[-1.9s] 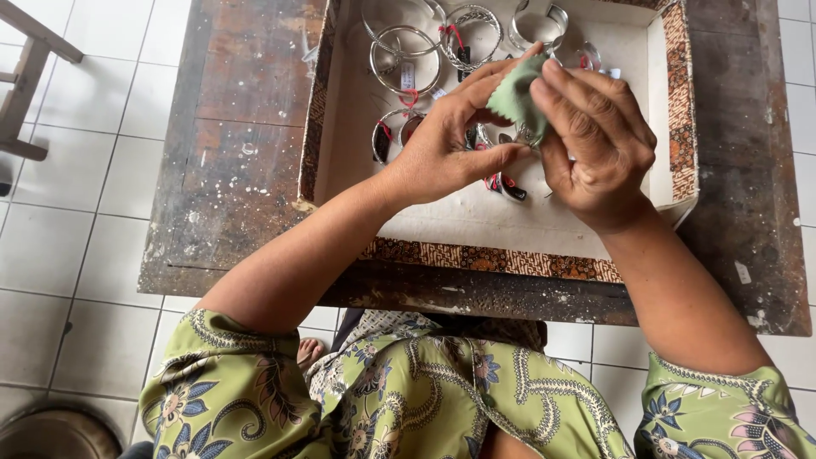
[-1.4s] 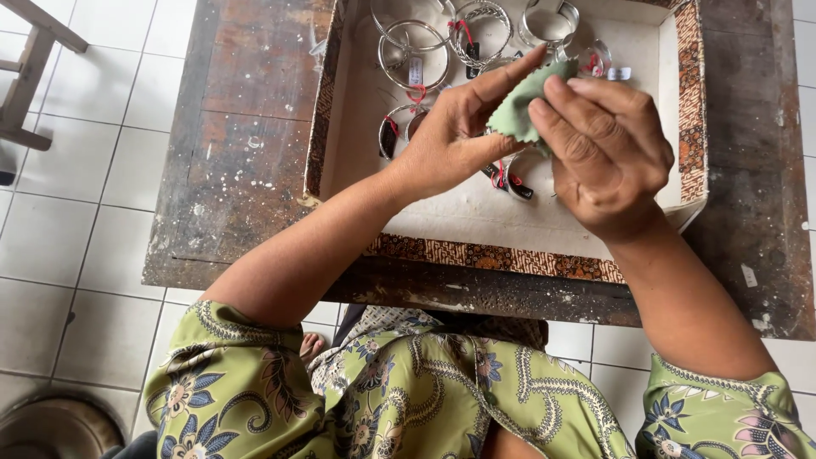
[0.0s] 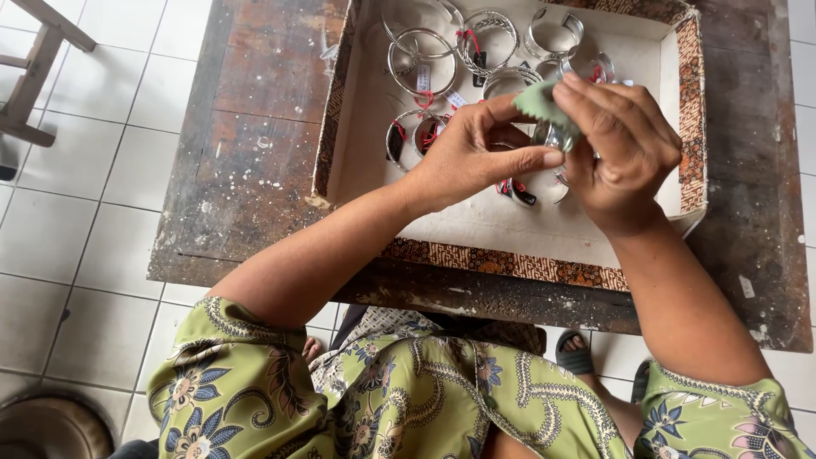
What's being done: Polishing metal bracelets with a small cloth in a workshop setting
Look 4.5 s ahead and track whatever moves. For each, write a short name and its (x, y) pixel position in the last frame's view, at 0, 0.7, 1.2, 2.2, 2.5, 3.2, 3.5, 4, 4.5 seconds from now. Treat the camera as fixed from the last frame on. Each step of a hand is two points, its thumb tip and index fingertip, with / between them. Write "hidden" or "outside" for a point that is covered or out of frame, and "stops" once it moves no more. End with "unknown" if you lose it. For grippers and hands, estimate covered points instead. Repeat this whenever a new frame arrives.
small green polishing cloth: (543, 105) (559, 118) (531, 142) (546, 150) (550, 145) (557, 144) (549, 144) (564, 144) (589, 144)
wide silver cuff bracelet: (556, 134) (549, 141) (558, 155) hidden hidden (560, 167) (559, 167) (562, 151) (565, 132)
left hand: (558, 162)/(564, 121) (558, 176)/(566, 118) (546, 163)/(559, 127) (549, 179)/(569, 118) (558, 174)/(557, 154) (561, 167)/(555, 153) (561, 164)/(558, 136) (567, 185)/(570, 114) (569, 191)/(581, 75)
right hand: (565, 123)/(558, 90) (569, 125)/(558, 78) (553, 135)/(544, 110) (557, 119)/(562, 115) (556, 134)/(565, 115) (561, 153)/(560, 109) (570, 130)/(549, 99) (578, 136)/(571, 104) (580, 136)/(598, 98)

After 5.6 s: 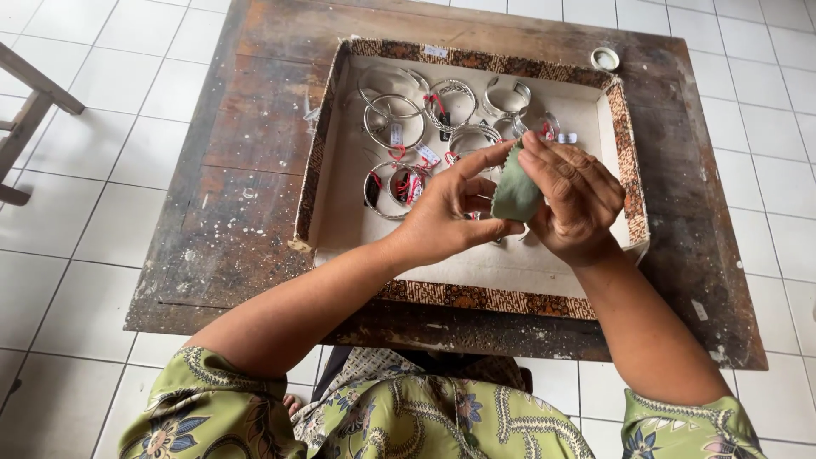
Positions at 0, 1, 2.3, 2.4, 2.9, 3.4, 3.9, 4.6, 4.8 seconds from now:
small green polishing cloth: (515, 190) (495, 212) (506, 176) (510, 173) (522, 152) (542, 148) (538, 155) (536, 168) (548, 164)
wide silver cuff bracelet: hidden (496, 159) (492, 188) (500, 190) (513, 172) (525, 175) (516, 158) (525, 154) (537, 146)
left hand: (525, 235)/(516, 146) (503, 190)/(493, 121) (499, 202)/(504, 138) (504, 210)/(507, 151) (520, 192)/(508, 132) (536, 198)/(526, 131) (520, 180)/(528, 112) (524, 160)/(563, 117) (530, 171)/(568, 125)
right hand: (518, 199)/(514, 153) (512, 175)/(509, 143) (502, 164)/(515, 156) (507, 155)/(519, 152) (523, 145)/(537, 137) (542, 142)/(558, 138) (539, 149)/(558, 142) (539, 161)/(542, 159) (548, 166)/(545, 166)

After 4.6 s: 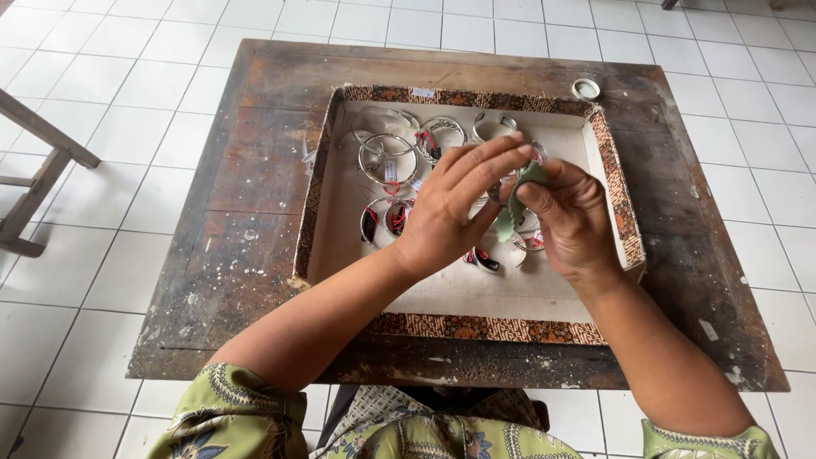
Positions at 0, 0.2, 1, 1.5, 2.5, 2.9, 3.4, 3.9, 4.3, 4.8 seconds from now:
small green polishing cloth: (520, 195) (532, 191) (513, 204) (522, 199) (570, 159) (514, 193) (507, 212) (513, 197) (505, 213) (497, 206)
wide silver cuff bracelet: (507, 182) (518, 175) (503, 175) (511, 190) (515, 184) (515, 181) (521, 199) (527, 202) (530, 203) (522, 201)
left hand: (507, 189)/(536, 148) (512, 199)/(540, 155) (516, 202)/(511, 129) (522, 188)/(537, 150) (504, 195)/(531, 150) (513, 205)/(535, 161) (512, 226)/(537, 168) (531, 237)/(539, 160) (519, 220)/(548, 177) (516, 230)/(539, 167)
right hand: (523, 188)/(525, 186) (531, 192)/(529, 193) (510, 203)/(509, 203) (531, 195)/(513, 196) (587, 147)/(560, 149) (528, 197)/(538, 167) (507, 187)/(527, 180) (521, 179)/(548, 173) (505, 197)/(508, 192) (501, 191)/(517, 186)

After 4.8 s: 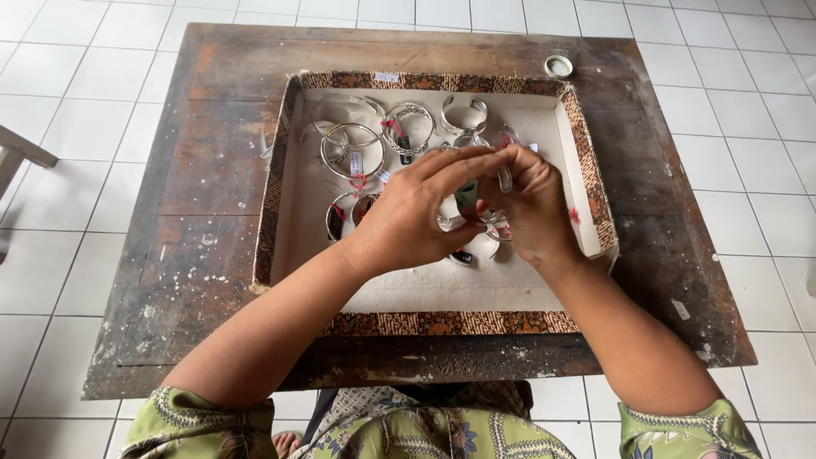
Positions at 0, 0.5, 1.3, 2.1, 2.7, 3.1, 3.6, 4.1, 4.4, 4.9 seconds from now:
small green polishing cloth: (467, 198) (498, 184) hidden (479, 195) (501, 183) (477, 201) (471, 202) (465, 202) (477, 185) (462, 200)
wide silver cuff bracelet: (490, 194) (502, 209) (521, 207) (493, 202) (505, 214) (495, 209) (487, 198) (489, 202) (491, 193) (486, 197)
left hand: (485, 223)/(504, 158) (507, 244)/(504, 172) (492, 223)/(533, 207) (502, 238)/(504, 158) (512, 257)/(512, 178) (488, 242)/(524, 169) (478, 227)/(520, 228) (479, 238)/(509, 161) (501, 232)/(493, 165) (489, 225)/(508, 156)
right hand: (470, 181)/(487, 175) (503, 175)/(530, 186) (481, 210)/(469, 190) (497, 173)/(516, 180) (506, 176)/(537, 181) (489, 191)/(508, 176) (470, 203)/(452, 184) (474, 184)/(493, 184) (490, 164)/(508, 172) (466, 184)/(476, 171)

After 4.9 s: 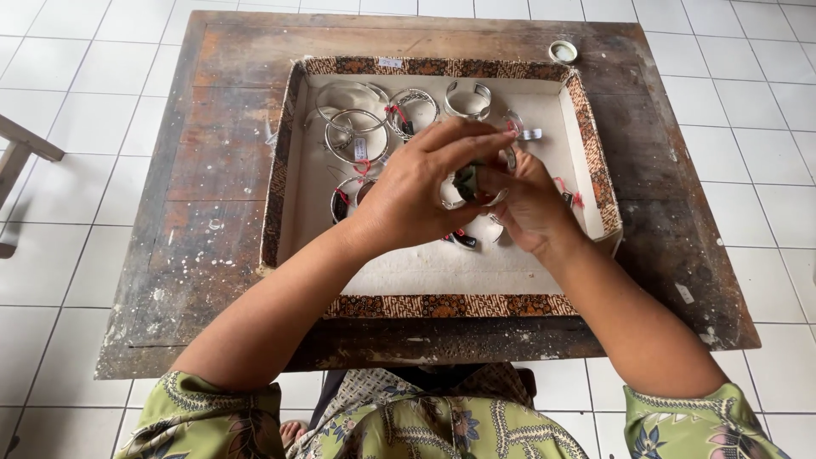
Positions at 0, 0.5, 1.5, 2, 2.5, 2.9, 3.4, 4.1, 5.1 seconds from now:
small green polishing cloth: (465, 182) (486, 163) (472, 192) (491, 173) (476, 211) (470, 188) (488, 169) (466, 204) (470, 206)
wide silver cuff bracelet: (488, 176) (495, 179) (490, 185) (494, 191) (503, 188) (490, 184) (494, 183) (507, 185) (504, 181)
left hand: (492, 204)/(510, 133) (498, 206)/(490, 156) (481, 216)/(519, 147) (505, 221)/(506, 143) (495, 210)/(529, 160) (489, 223)/(513, 143) (503, 226)/(512, 139) (490, 208)/(532, 164) (494, 202)/(530, 159)
right hand: (468, 166)/(479, 153) (492, 153)/(513, 161) (480, 166)/(495, 162) (501, 160)/(524, 157) (474, 192)/(482, 184) (481, 166)/(499, 166) (487, 164)/(512, 161) (470, 184)/(476, 179) (471, 183)/(474, 164)

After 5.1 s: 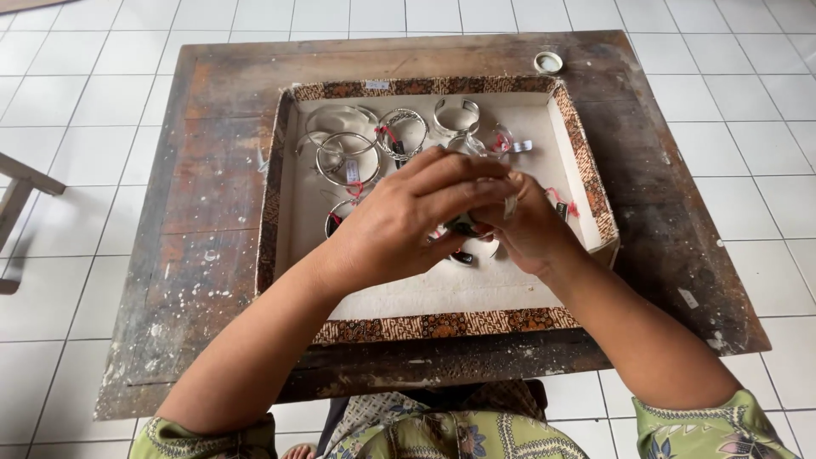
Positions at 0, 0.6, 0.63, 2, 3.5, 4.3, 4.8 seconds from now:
small green polishing cloth: (462, 227) (462, 218) (461, 215) (455, 209) (459, 204) (450, 212) (458, 210)
wide silver cuff bracelet: (491, 205) (481, 209) (480, 210) (474, 206) (471, 206) (469, 202) (474, 207)
left hand: (483, 226)/(515, 183) (483, 240)/(507, 180) (484, 243)/(507, 178) (473, 242)/(496, 170) (480, 241)/(485, 158) (480, 235)/(501, 172) (471, 240)/(496, 169)
right hand: (461, 204)/(463, 185) (463, 196)/(471, 191) (465, 195)/(480, 195) (462, 192)/(470, 178) (465, 183)/(488, 189) (449, 212)/(460, 210) (463, 191)/(473, 178)

